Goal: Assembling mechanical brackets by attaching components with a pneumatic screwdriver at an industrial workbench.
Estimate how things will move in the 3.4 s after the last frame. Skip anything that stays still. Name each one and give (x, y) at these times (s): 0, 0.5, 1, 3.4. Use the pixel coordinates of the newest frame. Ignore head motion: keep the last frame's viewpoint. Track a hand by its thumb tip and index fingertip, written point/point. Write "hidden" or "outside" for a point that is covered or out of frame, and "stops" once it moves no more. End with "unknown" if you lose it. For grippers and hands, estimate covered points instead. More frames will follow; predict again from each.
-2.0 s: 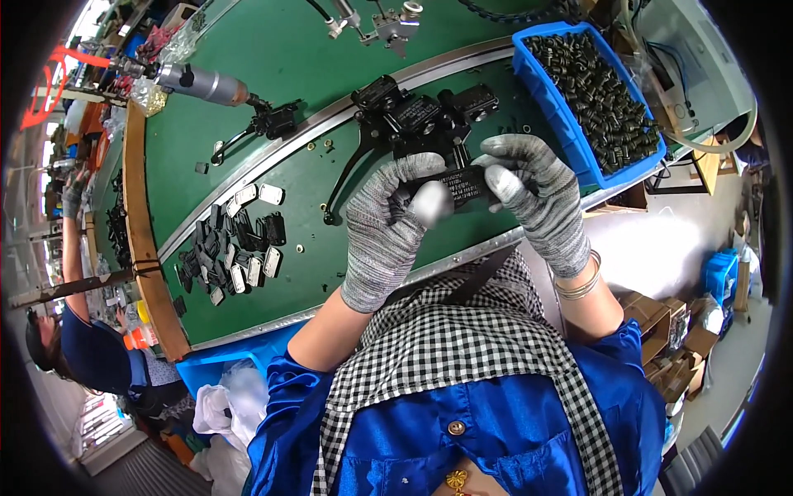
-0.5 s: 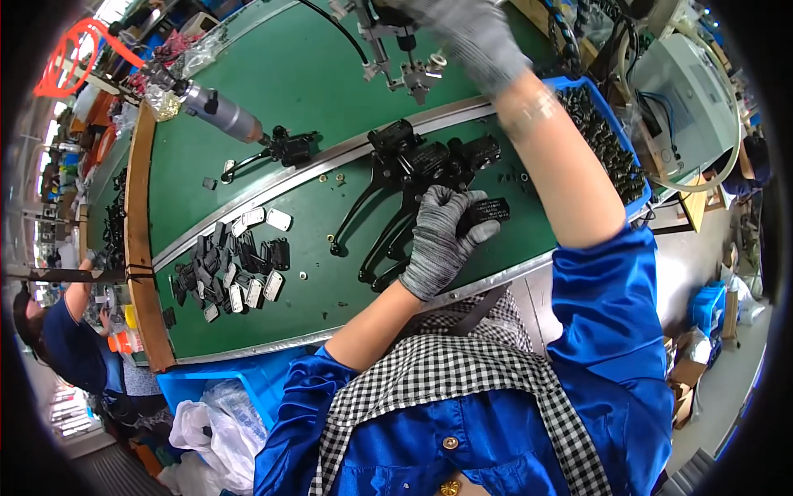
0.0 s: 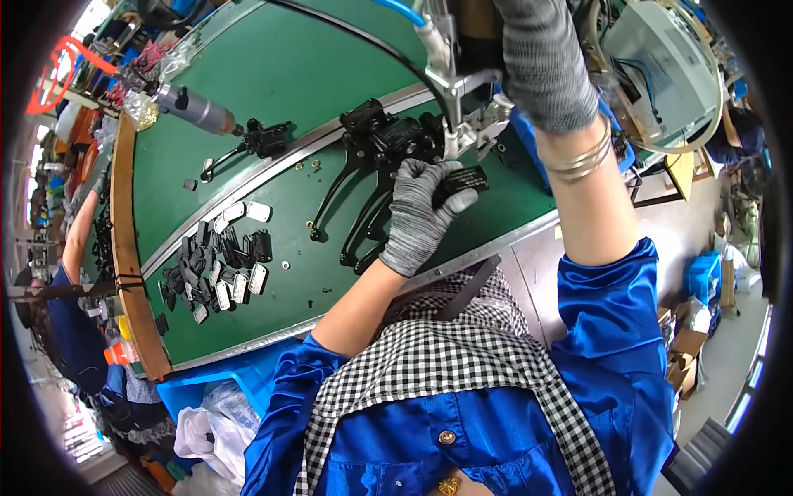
pneumatic screwdriver with screw-feeder head: (471, 74) (492, 90) (492, 96) hidden
black brake lever assembly: (456, 187) (459, 187) (461, 186) (480, 189)
black reservoir cover with printed text: (465, 180) (465, 180) (465, 180) (499, 176)
left hand: (477, 199)/(452, 166) (473, 195)/(444, 163) (471, 190)/(443, 163) (391, 231)/(383, 211)
right hand: outside outside (495, 10)/outside unknown

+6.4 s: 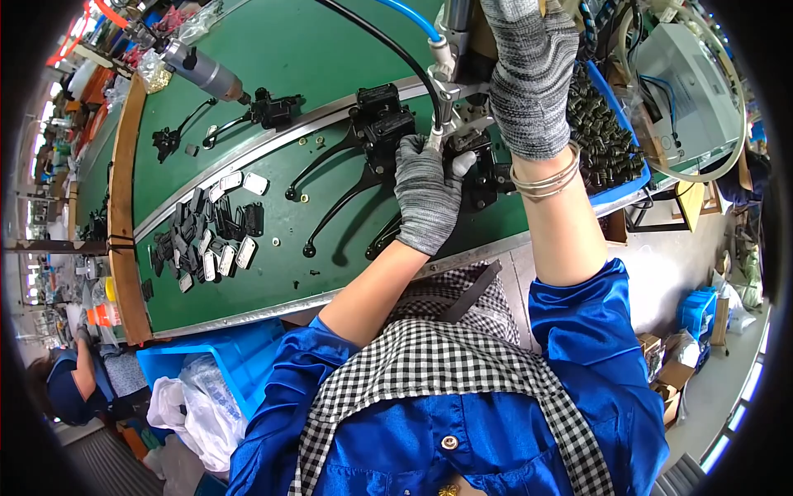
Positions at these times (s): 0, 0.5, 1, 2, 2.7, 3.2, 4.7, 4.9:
pneumatic screwdriver with screw-feeder head: hidden (465, 29) (400, 26) hidden hidden (381, 61) (369, 28) (370, 28)
black brake lever assembly: (372, 112) (372, 112) (372, 112) (372, 112) (372, 112) (372, 112) (378, 134) (379, 132)
black brake lever assembly: (387, 145) (387, 145) (393, 148) (399, 156) (409, 147) (416, 142) (422, 154) (422, 154)
left hand: (470, 155)/(440, 138) (471, 155)/(441, 134) (410, 149)/(384, 130) (415, 162)/(393, 138) (423, 147)/(402, 129) (427, 151)/(405, 125) (395, 139)/(373, 119) (397, 139)/(373, 119)

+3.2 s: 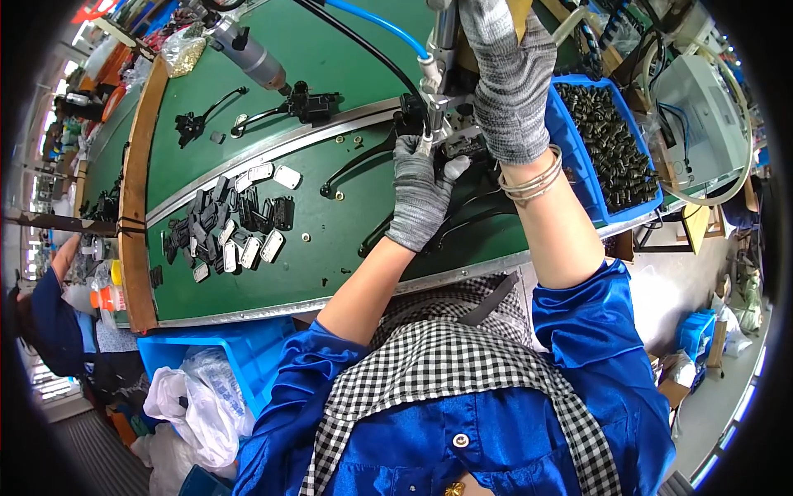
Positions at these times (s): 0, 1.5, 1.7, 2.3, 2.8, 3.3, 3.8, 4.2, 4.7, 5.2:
pneumatic screwdriver with screw-feeder head: (450, 72) (428, 34) (430, 34) (408, 35) (393, 54) (417, 28) outside stops
black brake lever assembly: (406, 120) (418, 139) (419, 138) (422, 136) (423, 140) (426, 133) (428, 126) (428, 126) (436, 124) (353, 118)
black brake lever assembly: (456, 151) (463, 163) (463, 163) (463, 163) (463, 163) (463, 163) (463, 163) (463, 163) (479, 148) (421, 111)
black brake lever assembly: (501, 155) (501, 155) (501, 155) (501, 155) (501, 155) (501, 155) (501, 155) (512, 155) (515, 152) (467, 134)
black brake lever assembly: (496, 195) (496, 195) (496, 195) (496, 195) (496, 195) (496, 195) (496, 195) (521, 184) (513, 186) (516, 157)
left hand: (463, 160)/(444, 133) (436, 146)/(414, 124) (438, 146)/(414, 124) (438, 151)/(416, 124) (440, 156)/(418, 123) (439, 148)/(415, 116) (414, 211)/(388, 164) (427, 199)/(406, 198) (465, 205)/(455, 211) (430, 248)/(425, 236)
right hand: outside outside outside outside outside outside (537, 159)/(550, 116) (523, 181)/(541, 137) (522, 162)/(542, 136) (574, 168)/(569, 131)

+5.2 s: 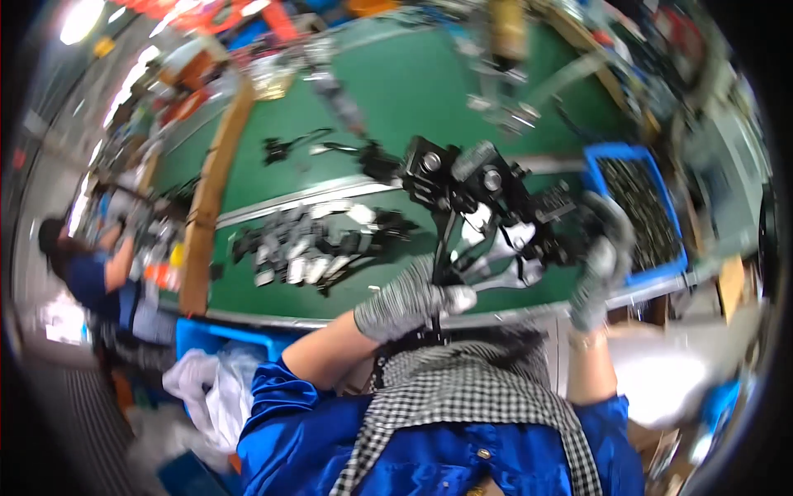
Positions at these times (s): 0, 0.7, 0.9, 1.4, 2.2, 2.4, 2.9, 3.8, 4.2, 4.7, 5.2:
black brake lever assembly: (429, 177) (193, 178) hidden hidden hidden hidden hidden hidden hidden hidden hidden
black brake lever assembly: (480, 180) (199, 155) hidden hidden hidden hidden hidden hidden hidden hidden hidden
black brake lever assembly: (514, 201) (215, 139) hidden hidden hidden hidden hidden hidden hidden hidden hidden
black brake lever assembly: (555, 223) (213, 153) hidden hidden hidden hidden hidden hidden hidden hidden hidden
black brake lever assembly: (375, 161) (375, 161) (375, 161) (375, 161) (450, 188) (519, 201) stops
black brake lever assembly: (382, 232) (382, 232) (382, 232) (382, 232) (422, 240) (467, 237) (495, 241) (493, 238) (513, 251) (527, 240) (527, 240)
black brake lever assembly: (280, 149) (280, 149) (280, 149) (280, 149) (280, 149) (280, 149) (280, 149) (283, 142) (269, 140) (491, 205) (511, 226)
left hand: (473, 287)/(471, 279) (217, 154)/(215, 159) (199, 181)/(193, 185) (310, 143)/(306, 128) (406, 215)/(403, 214) (355, 185)/(349, 189) (265, 139)/(266, 138) (307, 133)/(309, 130) (276, 150)/(278, 138) (424, 228)/(429, 212) (427, 258)/(441, 241)
right hand: (597, 234)/(599, 202) (492, 309)/(499, 288) (494, 315)/(497, 300) (437, 237)/(427, 213) (434, 257)/(434, 220) (478, 259)/(490, 225) (509, 256)/(524, 230) (500, 251)/(516, 223) (514, 265)/(531, 240) (549, 259)/(581, 215) (505, 236)/(521, 192)

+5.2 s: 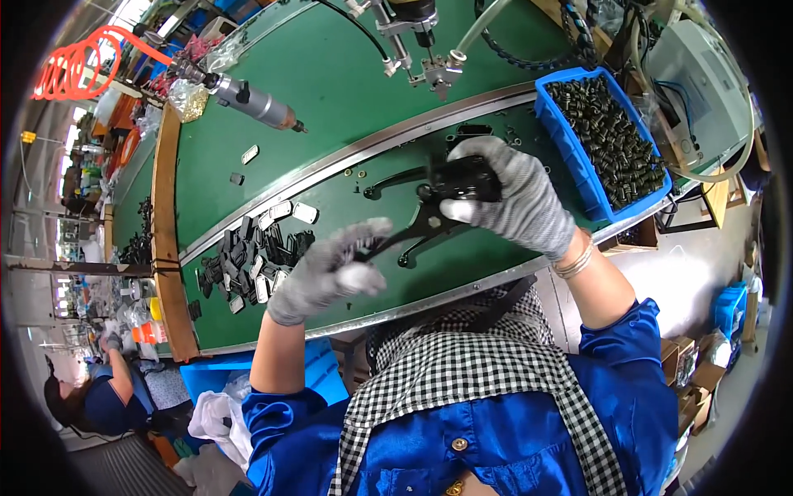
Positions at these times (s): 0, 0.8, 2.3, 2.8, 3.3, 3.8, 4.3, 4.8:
black brake lever assembly: (466, 139) (466, 139) (466, 139) (466, 139) (466, 139) (466, 139) (466, 139) (415, 143)
black brake lever assembly: (452, 192) (460, 161) (454, 163) stops
black reservoir cover with printed text: hidden hidden hidden (249, 229) (363, 188) (405, 176) (413, 167) (419, 132)
white rectangular insert plate: (305, 213) (305, 213) (319, 210) (313, 205) (385, 188) (401, 181) (417, 173) hidden
left hand: (369, 252)/(381, 225) (390, 195)/(382, 174) (270, 260)/(254, 256) (256, 236)/(254, 219) (375, 191)/(373, 171) (383, 175)/(384, 157) (394, 168)/(395, 151) (430, 152)/(404, 126)
right hand: (450, 203)/(457, 147) (476, 166)/(468, 142) (318, 212)/(321, 191) (312, 193)/(315, 187) (385, 174)/(385, 167) (425, 190)/(421, 155) (430, 170)/(428, 140) (428, 113)/(435, 107)

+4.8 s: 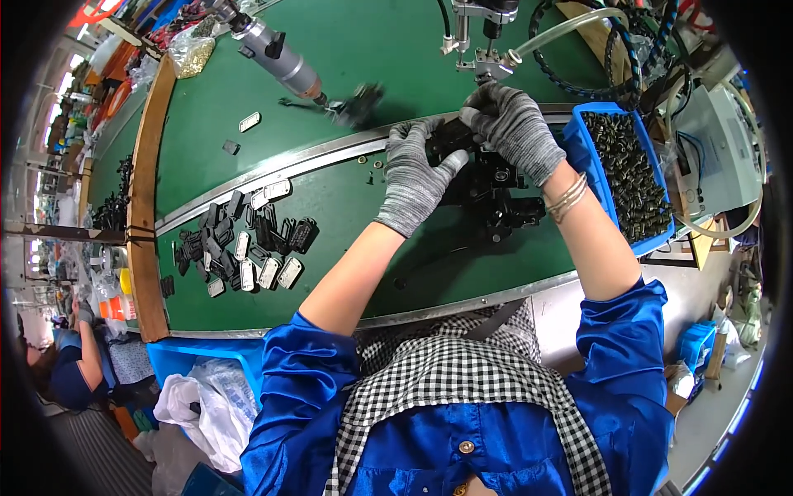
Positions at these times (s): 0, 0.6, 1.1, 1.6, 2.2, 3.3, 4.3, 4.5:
black reservoir cover with printed text: hidden hidden hidden hidden (262, 197) (478, 202) (496, 160) (503, 167)
white rectangular insert plate: hidden hidden (309, 234) (314, 208) (358, 208) hidden hidden hidden
left hand: (457, 156)/(433, 123) (442, 162)/(423, 135) (250, 251)/(237, 246) (265, 214)/(253, 206) (256, 210)/(252, 203) (458, 199)/(460, 178) (454, 205)/(449, 183) (459, 215)/(455, 195)
right hand: (466, 115)/(473, 110) (452, 120)/(456, 107) (322, 230)/(308, 224) (324, 202)/(313, 192) (367, 194)/(361, 185) (495, 223)/(503, 194) (503, 136)/(508, 130) (506, 153)/(510, 146)

